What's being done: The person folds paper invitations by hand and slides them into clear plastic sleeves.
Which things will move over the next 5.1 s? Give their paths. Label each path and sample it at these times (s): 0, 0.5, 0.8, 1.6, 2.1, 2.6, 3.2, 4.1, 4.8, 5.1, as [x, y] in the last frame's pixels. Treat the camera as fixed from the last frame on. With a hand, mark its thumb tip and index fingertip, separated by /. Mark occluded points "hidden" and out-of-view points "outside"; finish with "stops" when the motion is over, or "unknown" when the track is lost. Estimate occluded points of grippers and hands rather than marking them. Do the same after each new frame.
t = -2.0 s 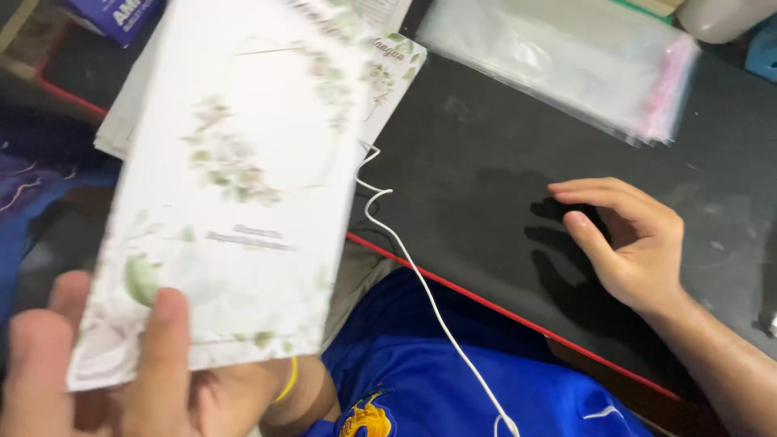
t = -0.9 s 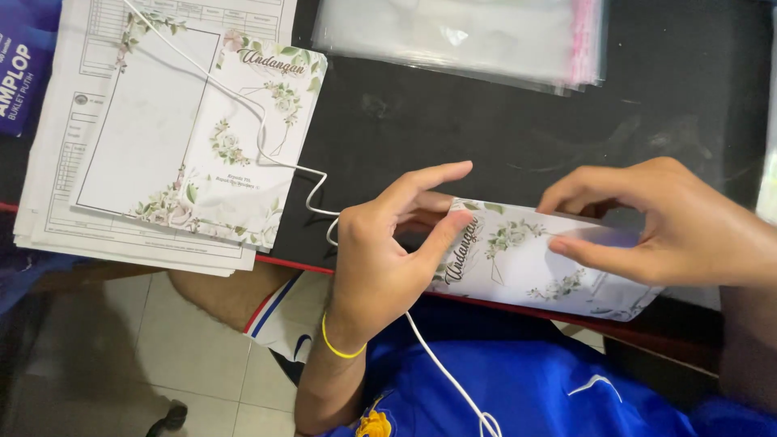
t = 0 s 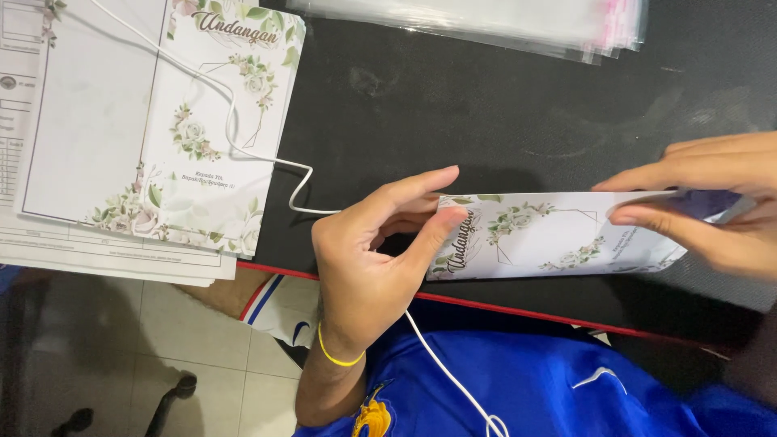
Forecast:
white floral invitation card: [565, 234] [525, 171] [522, 174] [535, 175] [540, 179] [537, 178] [530, 170] [523, 179] [513, 179] [508, 186]
left hand: [459, 213]/[448, 174] [383, 167]/[361, 154] [376, 173]/[347, 156] [402, 176]/[371, 155] [396, 185]/[366, 155] [397, 181]/[373, 154] [406, 167]/[393, 149] [406, 172]/[390, 142] [399, 161]/[413, 138] [380, 166]/[414, 143]
right hand: [611, 216]/[594, 189] [641, 137]/[663, 110] [645, 146]/[667, 115] [652, 127]/[653, 109] [663, 123]/[661, 108] [661, 123]/[665, 109] [640, 121]/[658, 105] [632, 131]/[629, 100] [604, 131]/[587, 107] [606, 144]/[567, 120]

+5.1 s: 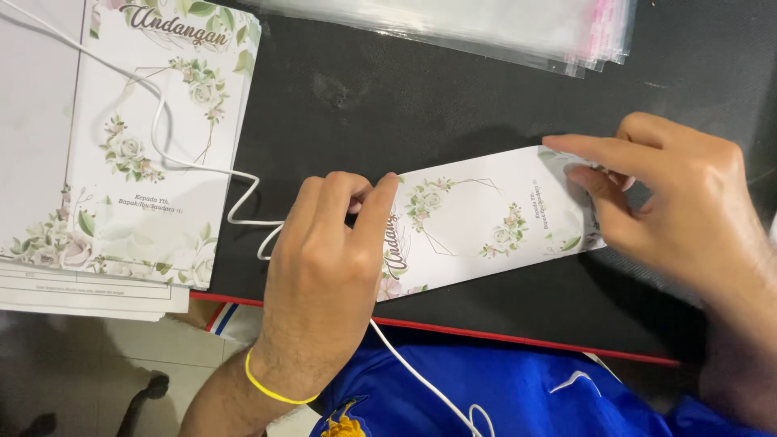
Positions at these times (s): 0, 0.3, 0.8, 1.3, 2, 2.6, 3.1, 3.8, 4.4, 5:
white floral invitation card: [488, 218] [489, 216] [480, 214] [470, 212] [484, 211] [480, 215] [483, 219] [485, 224] [482, 221] [477, 223]
left hand: [349, 198]/[387, 175] [347, 198]/[387, 169] [351, 180]/[380, 165] [461, 284]/[379, 177] [491, 288]/[445, 200] [443, 251]/[437, 200] [433, 262]/[435, 207] [438, 253]/[437, 211] [430, 280]/[435, 211] [424, 275]/[436, 209]
right hand: [590, 170]/[551, 145] [583, 172]/[545, 144] [600, 168]/[541, 143] [543, 193]/[532, 150] [514, 226]/[526, 160] [497, 238]/[533, 179] [490, 256]/[546, 179] [458, 254]/[581, 224] [464, 258]/[573, 209] [465, 265]/[576, 213]

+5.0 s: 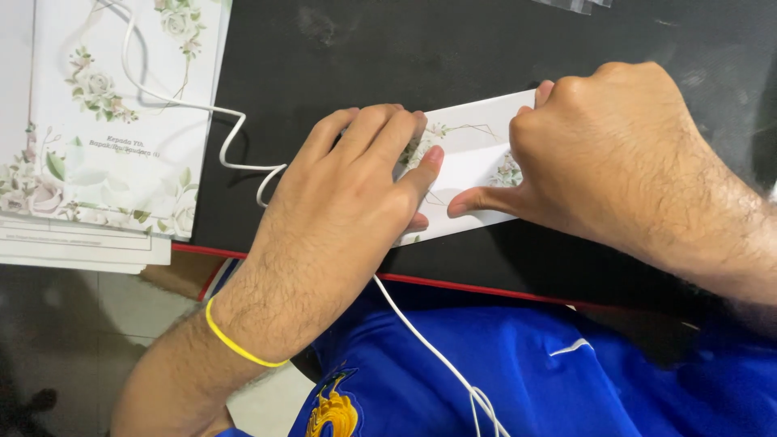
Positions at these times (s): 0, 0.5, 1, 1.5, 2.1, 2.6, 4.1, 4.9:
left hand: [416, 220]/[428, 146] [410, 219]/[426, 153] [405, 216]/[423, 155] [397, 234]/[430, 155] [404, 234]/[429, 154] [485, 208]/[436, 196] [450, 213]/[416, 171] [389, 241]/[428, 160]
right hand: [458, 214]/[574, 156] [519, 222]/[542, 123] [602, 190]/[529, 121] [463, 225]/[577, 152] [499, 223]/[569, 144] [482, 225]/[584, 154] [490, 204]/[585, 151] [484, 219]/[576, 140]

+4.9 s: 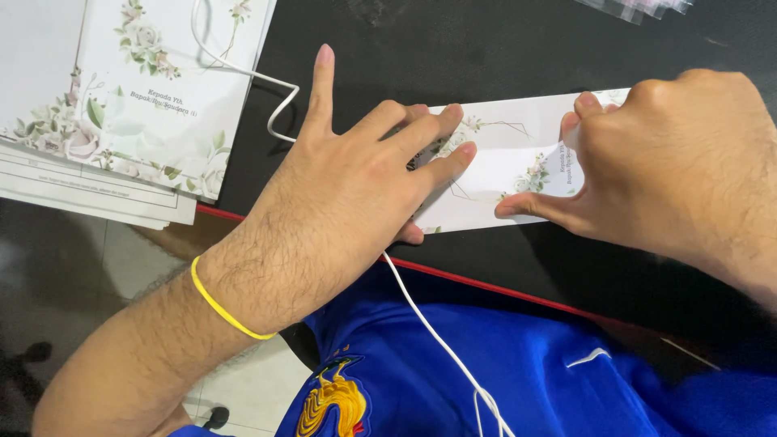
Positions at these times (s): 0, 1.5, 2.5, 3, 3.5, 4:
white floral invitation card: [507, 164] [507, 161] [513, 158] [602, 141] outside outside
left hand: [411, 225]/[462, 147] [402, 231]/[479, 157] [471, 238]/[478, 169] [554, 215]/[564, 197] [589, 31]/outside [598, 3]/outside
right hand: [506, 215]/[610, 146] [634, 195]/[574, 125] [692, 109]/[683, 87] [724, 95]/[674, 52] outside/[771, 160] outside

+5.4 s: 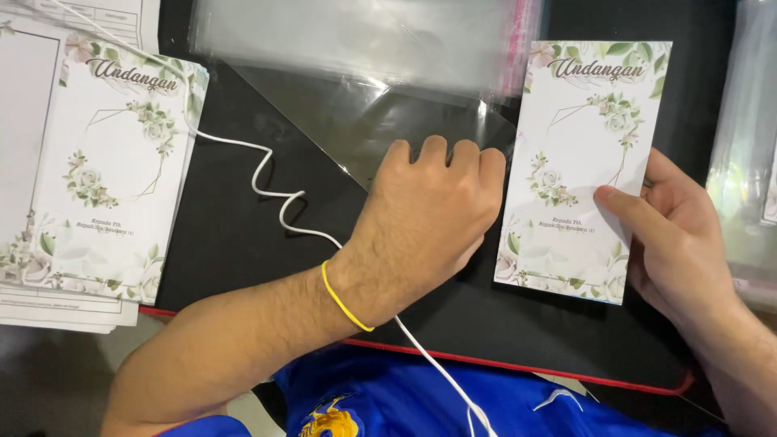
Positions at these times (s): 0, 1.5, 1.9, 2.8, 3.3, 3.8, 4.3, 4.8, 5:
white floral invitation card: [583, 172] [614, 178] [617, 247] [578, 317] [575, 331] [575, 317] [559, 292] stops
clear plastic sleeve: [370, 121] [374, 128] [370, 128] [377, 164] stops
left hand: [464, 207]/[461, 200] [441, 207]/[441, 197] [433, 195]/[420, 196] [403, 250]/[410, 295] [406, 254]/[414, 294] [413, 263]/[420, 298] [424, 265]/[430, 271] [411, 274]/[439, 260] [376, 265]/[397, 276]
right hand: [602, 191]/[588, 147] [636, 195]/[620, 156] [646, 245]/[614, 225] [582, 294]/[554, 303] [577, 309]/[562, 330] [577, 293]/[552, 302] [566, 283]/[541, 284] [569, 271]/[547, 273] [578, 270]/[547, 262]

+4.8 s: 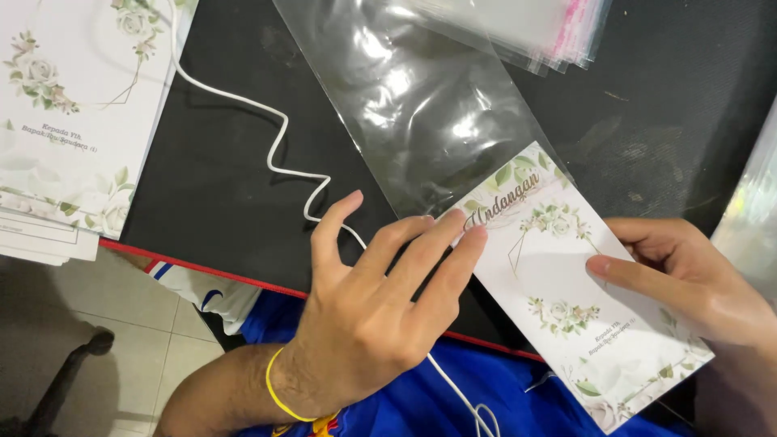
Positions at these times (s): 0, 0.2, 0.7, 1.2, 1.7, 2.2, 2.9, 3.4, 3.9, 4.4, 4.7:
white floral invitation card: [575, 284] [576, 282] [573, 280] [581, 315] [585, 328] [587, 307] [576, 309] [573, 302] [578, 305] [591, 328] [581, 337]
clear plastic sleeve: [415, 103] [416, 111] [413, 109] [419, 124] [406, 124] [411, 132] [412, 123] [415, 118] [403, 123] [416, 134] [413, 135]
left hand: [439, 245]/[474, 234] [398, 230]/[421, 246] [415, 246]/[423, 269] [422, 253]/[426, 271] [403, 241]/[422, 268] [431, 256]/[424, 283] [457, 234]/[446, 256] [461, 223]/[459, 255] [471, 242]/[463, 265] [463, 230]/[468, 254] [484, 242]/[467, 268]
right hand: [588, 264]/[561, 263] [598, 264]/[562, 251] [597, 262]/[559, 249] [597, 291]/[577, 305] [600, 304]/[569, 310] [606, 283]/[578, 289] [587, 294]/[546, 269] [585, 296]/[541, 254] [587, 283]/[555, 261] [592, 306]/[553, 237] [587, 298]/[548, 234]

